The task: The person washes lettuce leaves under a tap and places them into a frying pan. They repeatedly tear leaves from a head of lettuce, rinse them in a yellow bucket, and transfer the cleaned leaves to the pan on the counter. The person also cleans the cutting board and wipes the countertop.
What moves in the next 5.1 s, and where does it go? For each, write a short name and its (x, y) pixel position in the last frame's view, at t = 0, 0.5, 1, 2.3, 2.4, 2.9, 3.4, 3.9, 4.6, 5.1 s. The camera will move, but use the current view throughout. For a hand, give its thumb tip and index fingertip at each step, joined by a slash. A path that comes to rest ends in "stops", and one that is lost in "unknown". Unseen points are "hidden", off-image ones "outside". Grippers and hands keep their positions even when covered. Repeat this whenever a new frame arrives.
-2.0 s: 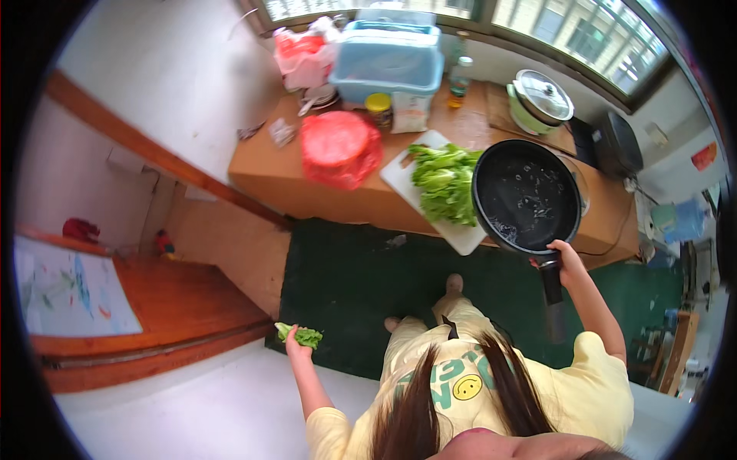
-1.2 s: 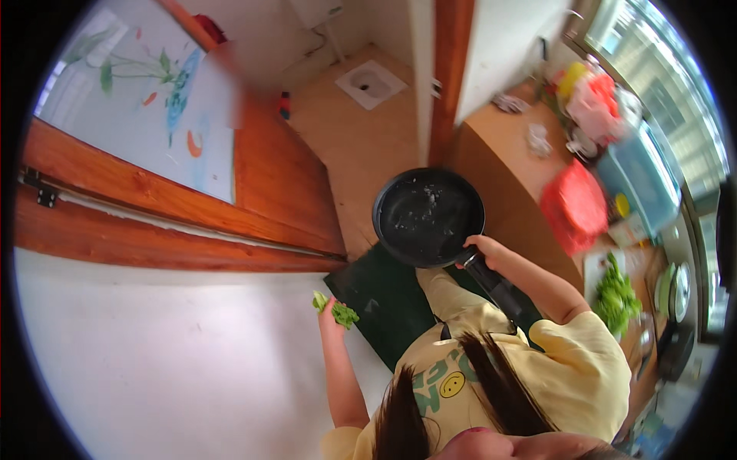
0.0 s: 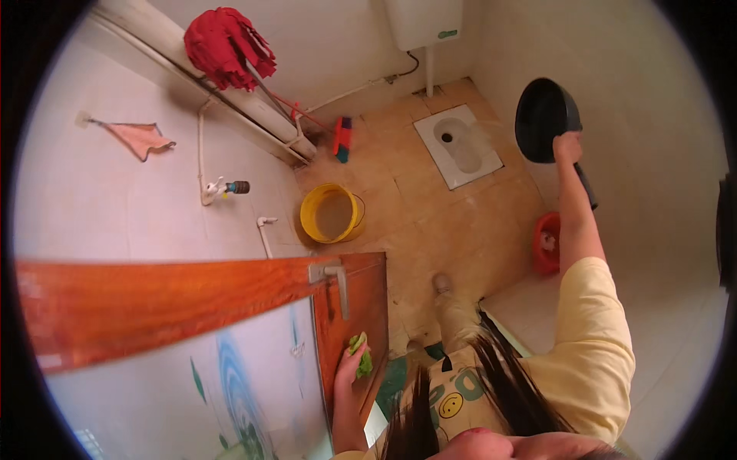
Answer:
black frying pan: (546, 121) (539, 73) (541, 176) (555, 420) (571, 401) (602, 371) stops
small bunch of lettuce leaves: (360, 354) (346, 357) (367, 311) (414, 345) (412, 346) (428, 355) (455, 374) (558, 451) (575, 444) (581, 450)
left hand: (364, 344)/(367, 345) (347, 344)/(350, 346) (368, 295)/(370, 298) (430, 337)/(426, 336) (426, 338)/(424, 337) (444, 353)/(437, 344) (466, 377)/(461, 370) (556, 453)/(557, 450) (569, 449)/(577, 443) (581, 452)/(584, 448)
right hand: (562, 137)/(582, 137) (557, 69)/(554, 56) (568, 174)/(577, 173) (536, 432)/(535, 428) (548, 414)/(545, 411) (580, 379)/(572, 379) (565, 456)/(562, 455) outside stops

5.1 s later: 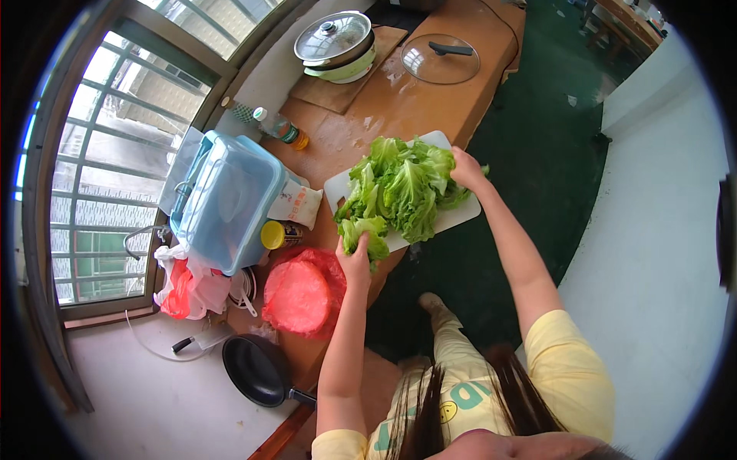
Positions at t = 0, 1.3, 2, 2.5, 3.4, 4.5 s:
small bunch of lettuce leaves: (363, 236) (296, 405) outside outside outside outside
left hand: (364, 232)/(359, 226) (285, 416)/(275, 398) outside outside outside outside
right hand: (452, 168)/(445, 154) (281, 389)/(273, 384) outside outside outside outside

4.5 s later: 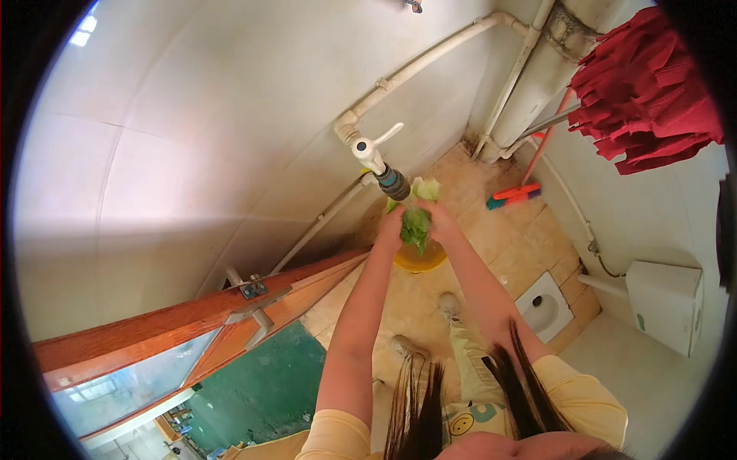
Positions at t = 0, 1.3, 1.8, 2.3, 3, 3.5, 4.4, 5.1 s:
small bunch of lettuce leaves: (416, 219) (420, 214) (419, 217) (420, 218) (398, 228) (428, 208) (419, 197) (366, 259)
left hand: (404, 201)/(411, 199) (414, 205)/(405, 196) (412, 202)/(403, 189) (409, 201)/(407, 190) (407, 216)/(393, 200) (430, 201)/(419, 182) (339, 374)/(340, 370) (350, 444)/(352, 441)
right hand: (417, 196)/(414, 190) (419, 190)/(418, 184) (414, 196)/(417, 189) (422, 190)/(421, 189) (413, 191)/(391, 197) (418, 196)/(416, 188) (405, 196)/(413, 187) (364, 266)/(368, 253)

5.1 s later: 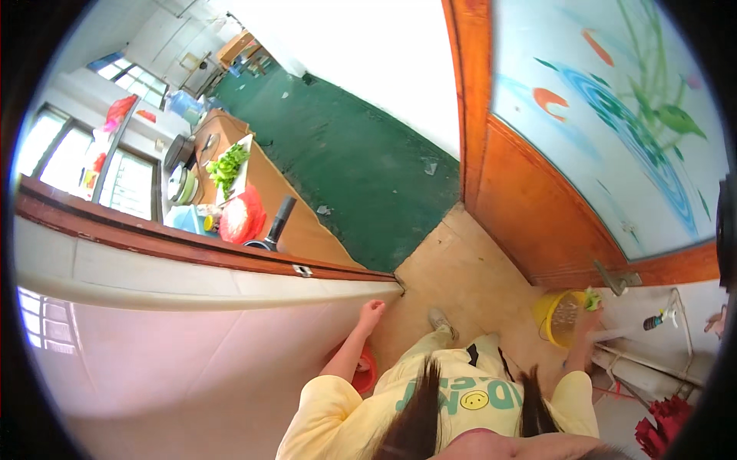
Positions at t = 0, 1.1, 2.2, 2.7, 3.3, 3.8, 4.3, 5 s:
small bunch of lettuce leaves: (591, 301) (292, 131) (245, 162) (227, 164) (242, 236) (233, 224) (236, 167) (239, 148)
left hand: (384, 303)/(384, 303) (306, 144)/(270, 142) (255, 163)/(246, 170) (236, 159)/(234, 165) (250, 225)/(251, 232) (241, 215)/(244, 218) (242, 161)/(244, 168) (246, 143)/(249, 150)
right hand: (587, 300)/(594, 302) (283, 140)/(283, 136) (235, 167)/(234, 166) (222, 167)/(221, 170) (238, 235)/(234, 240) (228, 231)/(228, 233) (231, 173)/(232, 174) (232, 151)/(233, 153)

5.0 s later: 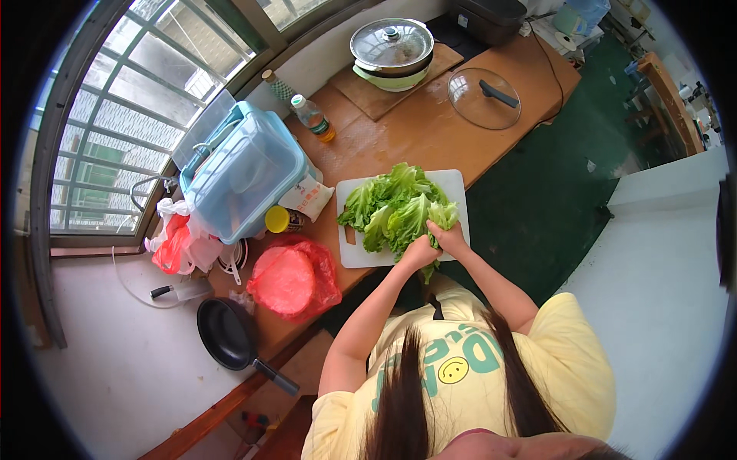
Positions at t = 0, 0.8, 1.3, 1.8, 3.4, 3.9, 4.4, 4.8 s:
small bunch of lettuce leaves: (438, 230) (466, 231) (454, 223) (459, 223) (437, 177) (410, 192) (320, 264) (231, 337)
left hand: (442, 251)/(432, 247) (428, 203)/(398, 162) (416, 216)/(403, 180) (413, 214)/(397, 183) (406, 197)/(394, 182) (390, 205)/(385, 197) (335, 275)/(294, 263) (229, 336)/(222, 332)
right hand: (429, 224)/(430, 216) (459, 218)/(463, 212) (446, 211)/(449, 203) (451, 213)/(455, 206) (426, 173)/(418, 166) (402, 194)/(397, 184) (299, 269)/(301, 251) (221, 335)/(228, 311)

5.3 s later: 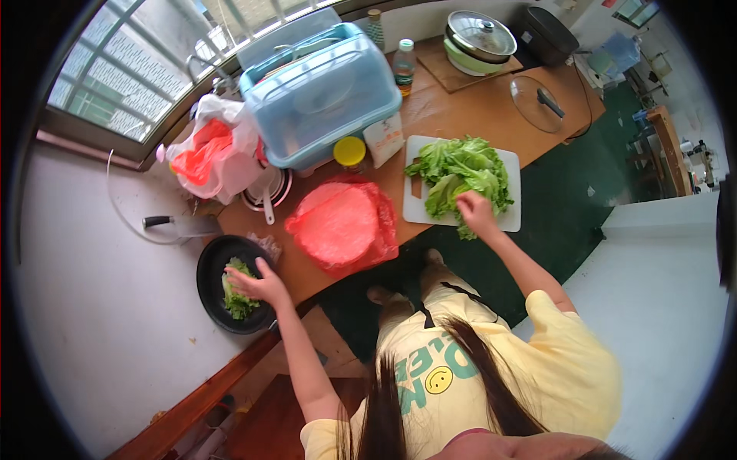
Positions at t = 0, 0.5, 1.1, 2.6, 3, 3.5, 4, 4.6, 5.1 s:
large bunch of lettuce leaves: hidden (467, 198) (468, 201) (463, 198) (467, 204) (478, 206) (458, 206) (451, 210) (425, 224)
long lettuce leaf: hidden hidden hidden hidden hidden hidden (497, 172) (504, 166) (512, 159)
left hand: (259, 256)/(229, 265) (466, 168)/(445, 160) (476, 185)/(467, 174) (472, 217)/(453, 195) (462, 219)/(443, 206) (474, 209)/(466, 198) (463, 203)/(454, 195) (451, 207)/(442, 199) (417, 221)/(414, 214)
right hand: (460, 201)/(460, 199) (478, 190)/(486, 172) (478, 225)/(482, 222) (470, 197)/(484, 185) (485, 195)/(490, 191) (482, 186)/(481, 182) (458, 164)/(447, 182) (507, 153)/(497, 145) (514, 144)/(497, 138)

